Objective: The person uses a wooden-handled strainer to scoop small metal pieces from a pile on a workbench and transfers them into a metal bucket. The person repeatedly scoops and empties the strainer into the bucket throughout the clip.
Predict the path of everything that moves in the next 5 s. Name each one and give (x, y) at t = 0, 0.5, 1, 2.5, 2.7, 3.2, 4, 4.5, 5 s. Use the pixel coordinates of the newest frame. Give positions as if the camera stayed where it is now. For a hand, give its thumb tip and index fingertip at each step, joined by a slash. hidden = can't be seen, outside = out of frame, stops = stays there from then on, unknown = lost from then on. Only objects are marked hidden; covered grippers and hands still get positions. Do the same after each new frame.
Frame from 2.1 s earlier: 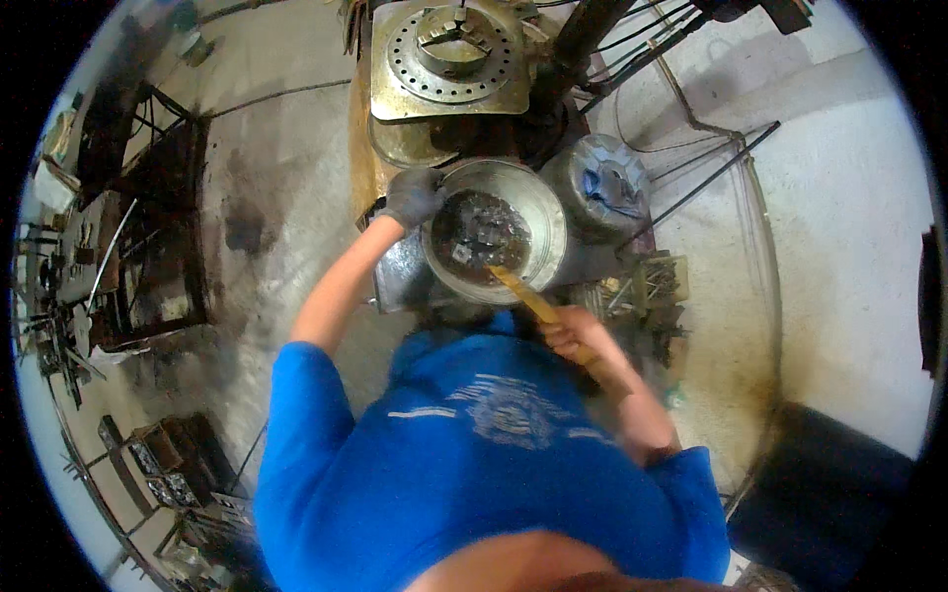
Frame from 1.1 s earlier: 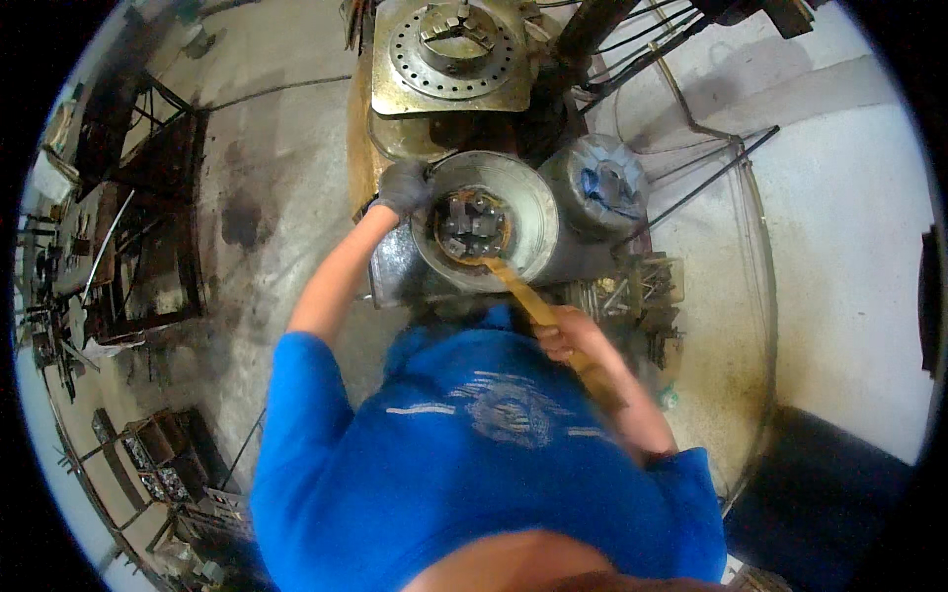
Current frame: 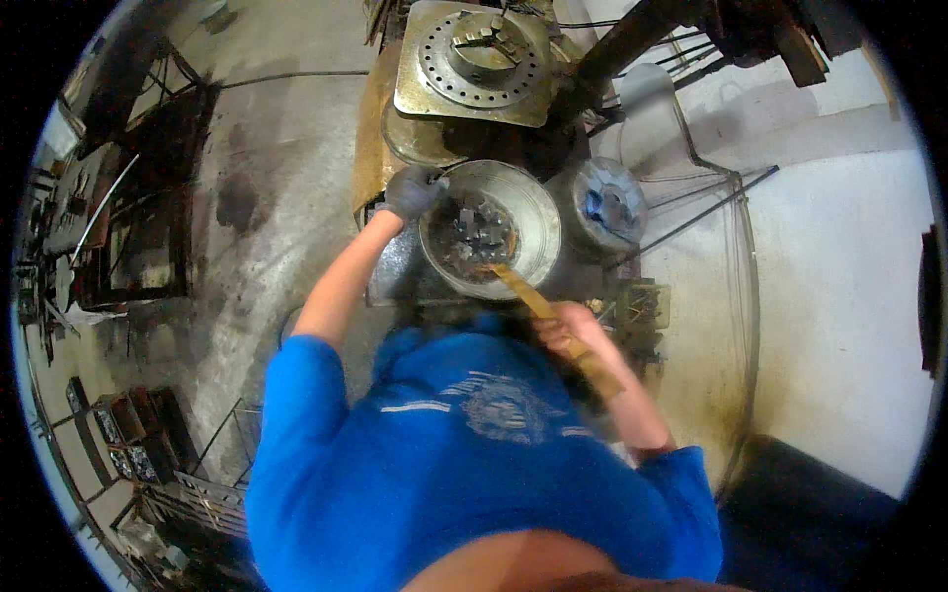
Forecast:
wooden-handled strainer: (512, 280) (507, 288) (525, 281) (503, 278) (508, 277) (537, 316) stops
scoopful of small metal blocks: (478, 235) (471, 245) (473, 239) (473, 230) (477, 225) (512, 253) stops
right hand: (549, 311)/(537, 312) (577, 289)/(553, 299) (561, 290)/(542, 298) (542, 293)/(523, 298) (556, 308)/(533, 311) (597, 408)/(567, 391) stops

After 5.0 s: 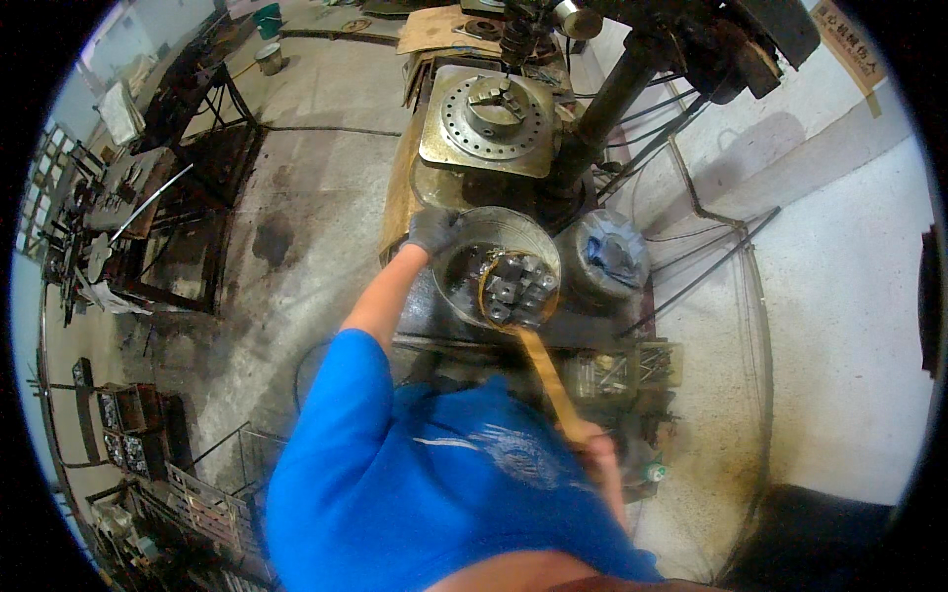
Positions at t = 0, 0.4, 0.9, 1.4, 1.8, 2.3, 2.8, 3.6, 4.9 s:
wooden-handled strainer: (533, 345) (532, 345) (538, 347) (534, 346) (534, 345) (535, 344) (534, 345) (532, 341) (534, 323)
scoopful of small metal blocks: (518, 289) (516, 289) (522, 289) (519, 288) (519, 290) (519, 289) (519, 290) (510, 288) (508, 264)
left hand: (462, 223)/(459, 219) (460, 223)/(454, 218) (470, 222)/(463, 217) (461, 221)/(457, 219) (462, 222)/(459, 218) (462, 221)/(457, 217) (462, 221)/(457, 219) (464, 222)/(460, 218) (575, 323)/(590, 325)
right hand: (590, 442)/(560, 421) (583, 437)/(565, 421) (595, 435)/(568, 421) (594, 439)/(563, 427) (593, 438)/(559, 417) (594, 440)/(560, 420) (591, 440)/(562, 421) (599, 432)/(564, 414) (600, 405)/(554, 380)

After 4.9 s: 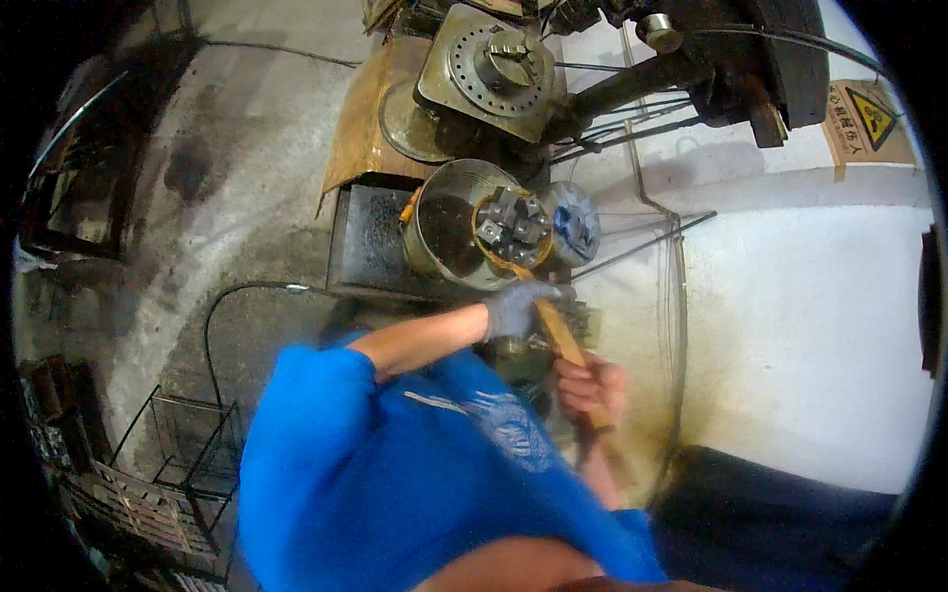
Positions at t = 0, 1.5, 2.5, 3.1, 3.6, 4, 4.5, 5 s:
wooden-handled strainer: (533, 287) (547, 276) (549, 278) (554, 273) (556, 271) (551, 277) (552, 275) (554, 283)
scoopful of small metal blocks: (512, 225) (526, 214) (528, 218) (532, 214) (536, 212) (531, 218) (530, 213) (530, 226)
left hand: (566, 290)/(576, 292) (593, 300)/(608, 307) (594, 299)/(610, 307) (601, 298)/(615, 307) (600, 298)/(614, 306) (592, 305)/(607, 312) (597, 300)/(610, 309) (598, 301)/(614, 308)
right hand: (611, 369)/(563, 345) (654, 383)/(599, 360) (656, 382)/(601, 363) (665, 386)/(608, 363) (661, 387)/(607, 364) (655, 386)/(598, 363) (654, 395)/(599, 372) (659, 387)/(608, 370)

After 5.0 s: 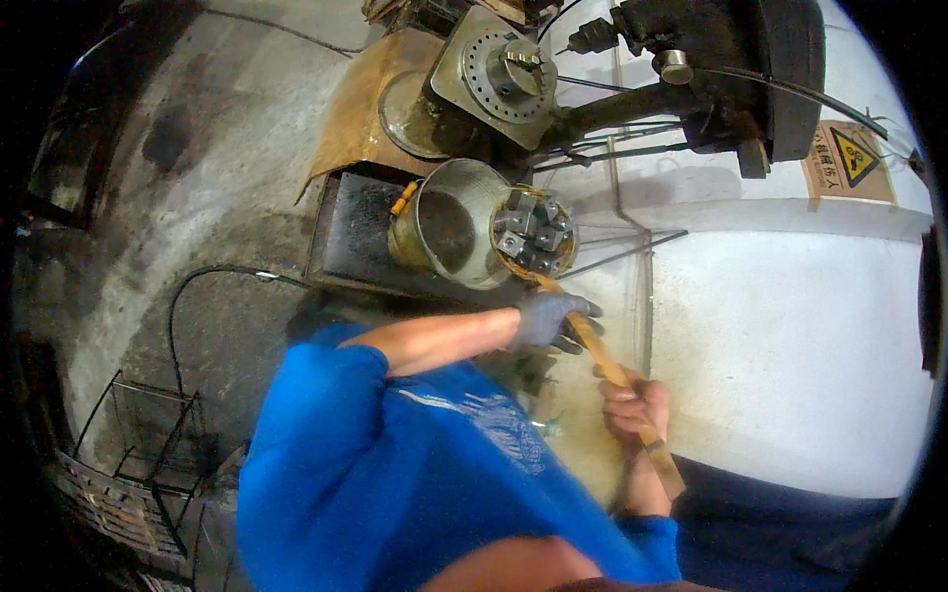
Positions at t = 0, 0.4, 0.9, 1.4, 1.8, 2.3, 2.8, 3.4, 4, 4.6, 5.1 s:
wooden-handled strainer: (551, 287) (553, 284) (557, 278) (485, 258) (238, 303) (65, 318) hidden hidden hidden hidden hidden
scoopful of small metal blocks: (533, 231) (534, 227) (531, 208) (419, 147) (203, 244) (71, 299) hidden hidden (34, 358) hidden hidden
left hand: (588, 308)/(600, 314) (589, 305)/(601, 309) (588, 290)/(593, 294) (530, 251)/(548, 239) (270, 262)/(287, 237) (79, 277)/(88, 260) unknown
right hand: (652, 386)/(603, 370) (657, 382)/(607, 369) (654, 384)/(610, 365) (647, 390)/(575, 370) (344, 317)/(305, 339) (49, 284)/(57, 323) unknown

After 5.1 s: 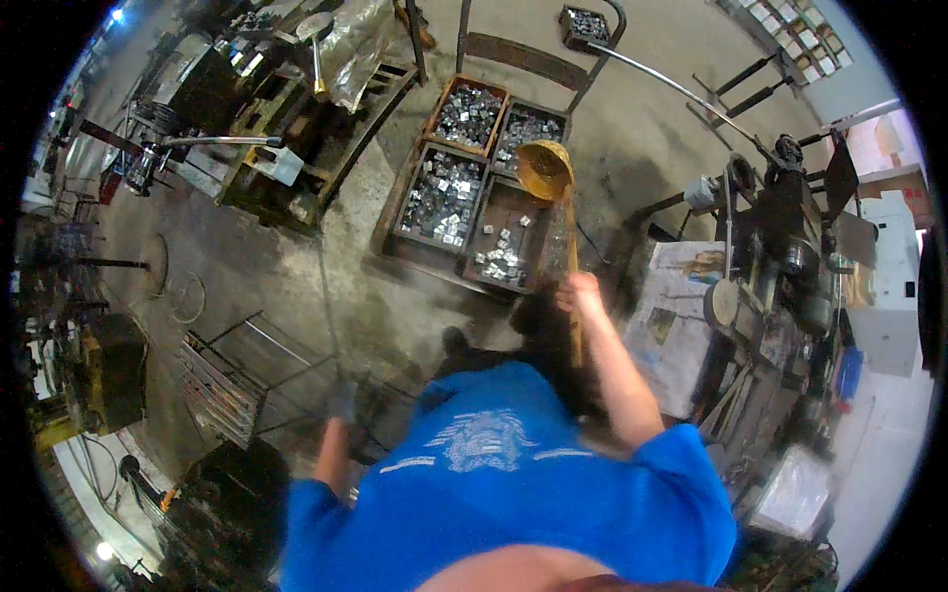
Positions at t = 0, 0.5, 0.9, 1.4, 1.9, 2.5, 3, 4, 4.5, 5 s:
wooden-handled strainer: (570, 219) (585, 237) (569, 288) outside outside outside outside outside stops
left hand: (361, 397)/(355, 391) (407, 392)/(404, 387) (508, 540)/(512, 535) outside outside outside outside outside stops
right hand: (566, 280)/(575, 284) (595, 277)/(602, 284) (575, 302)/(574, 309) outside outside outside outside outside stops

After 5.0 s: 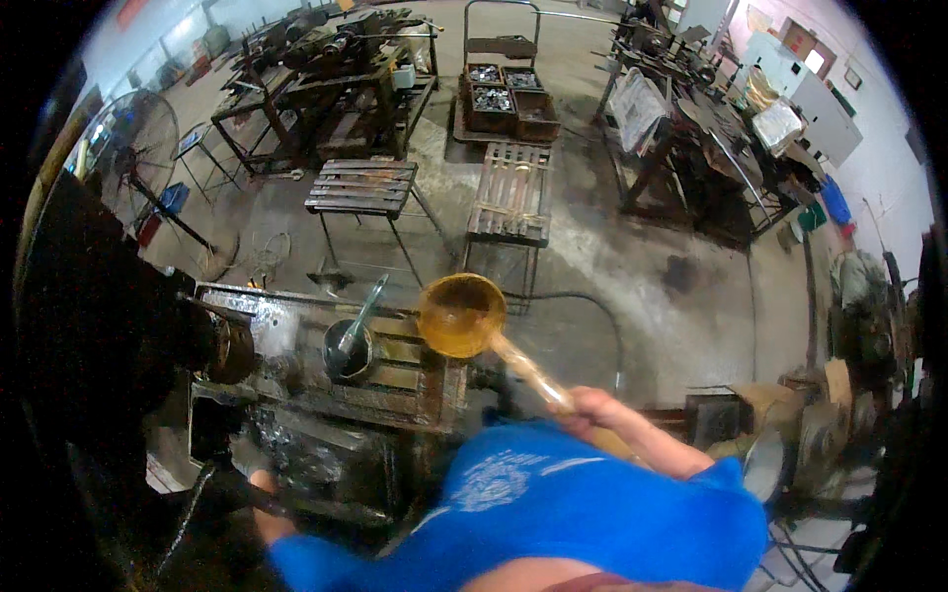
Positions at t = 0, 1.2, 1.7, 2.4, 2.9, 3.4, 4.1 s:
wooden-handled strainer: (510, 352) (504, 385) (496, 384) stops
left hand: (270, 448)/(247, 429) (343, 393)/(335, 382) (268, 423)/(242, 410) (272, 417)/(250, 406) (275, 414)/(251, 404) (274, 419)/(264, 411) (245, 415)/(245, 414)
right hand: (572, 415)/(554, 412) (590, 394)/(572, 423) (583, 398)/(570, 422) (582, 409)/(564, 429) (583, 412)/(566, 436) (579, 428)/(557, 438) (581, 424)/(560, 431)

